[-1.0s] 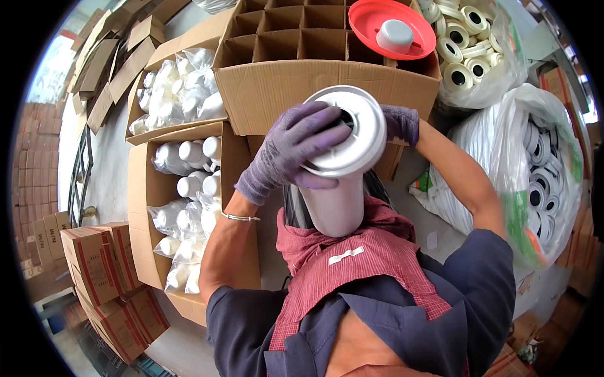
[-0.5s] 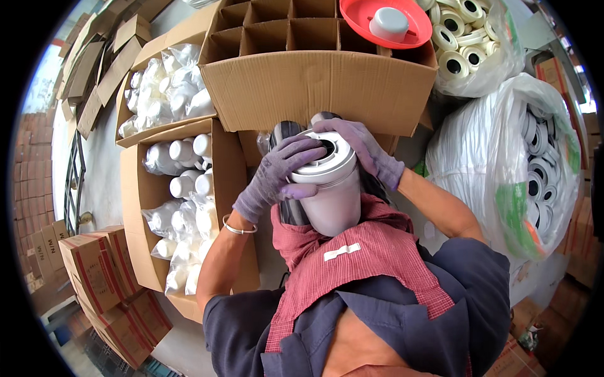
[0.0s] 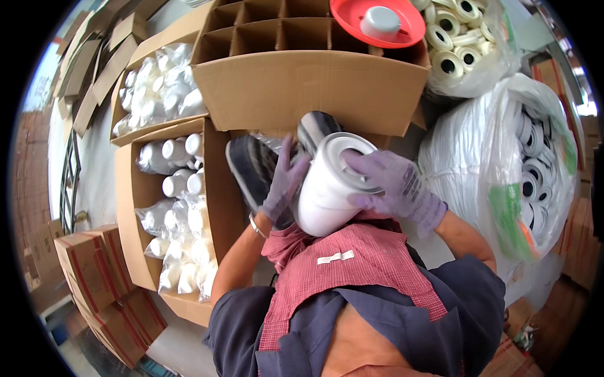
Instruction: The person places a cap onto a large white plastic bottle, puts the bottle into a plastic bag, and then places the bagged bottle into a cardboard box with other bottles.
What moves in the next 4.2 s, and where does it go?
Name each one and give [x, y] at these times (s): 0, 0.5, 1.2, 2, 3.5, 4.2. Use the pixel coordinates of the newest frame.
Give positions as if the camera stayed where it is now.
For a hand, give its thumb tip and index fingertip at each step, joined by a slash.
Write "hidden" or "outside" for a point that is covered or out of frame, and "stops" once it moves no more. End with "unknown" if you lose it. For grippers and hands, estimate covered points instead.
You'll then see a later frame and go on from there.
large white plastic bottle with handle: [332, 187] [345, 201] [344, 171] [342, 159] [268, 41] [259, 50]
white cup-shaped cap: [380, 23] [380, 23] [380, 23] [380, 23] [330, 81] [335, 94]
left hand: [303, 156]/[298, 141] [321, 213]/[326, 194] [326, 174]/[336, 162] [324, 168]/[331, 151] [293, 93]/[271, 67] [289, 96]/[269, 73]
right hand: [357, 191]/[350, 159] [382, 181]/[376, 164] [394, 132]/[376, 134] [395, 113]/[372, 120] [334, 123]/[345, 74] [367, 84]/[315, 99]

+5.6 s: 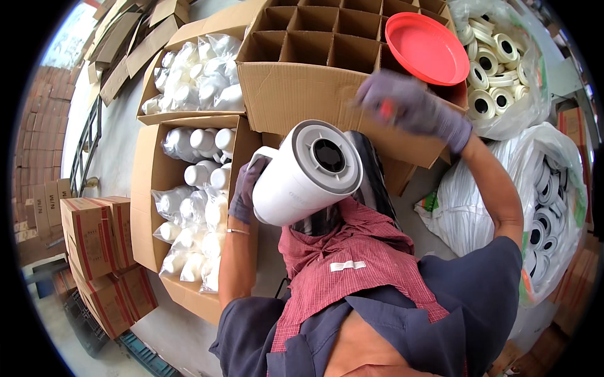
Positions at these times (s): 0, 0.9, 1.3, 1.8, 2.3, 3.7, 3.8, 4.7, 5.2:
large white plastic bottle with handle: [302, 176] [301, 165] [349, 201] [349, 201] [349, 201] [341, 204] [345, 203] [255, 198] [271, 229]
white cup-shaped cap: hidden [215, 157] [342, 144] [342, 144] [342, 144] [340, 151] [342, 150] hidden hidden
small red tool: [386, 110] [389, 147] [434, 54] [431, 59] [431, 59] [431, 59] [431, 59] hidden hidden
clear plastic bag: [177, 144] [177, 144] [177, 144] [176, 125] [278, 71] [341, 190] [342, 190] [238, 196] [251, 231]
left hand: [264, 158]/[275, 161] [253, 138]/[252, 131] [287, 148]/[289, 132] [183, 132]/[185, 126] [235, 124]/[245, 83] [310, 245]/[314, 239] [315, 216]/[312, 214] [206, 200]/[231, 190] [255, 244]/[267, 250]
right hand: [379, 109]/[373, 100] [382, 149]/[388, 145] [441, 58]/[442, 54] [377, 89]/[368, 75] [333, 22]/[328, 31] [378, 236]/[377, 229] [382, 246]/[382, 239] [316, 188]/[310, 190] [272, 168]/[266, 169]

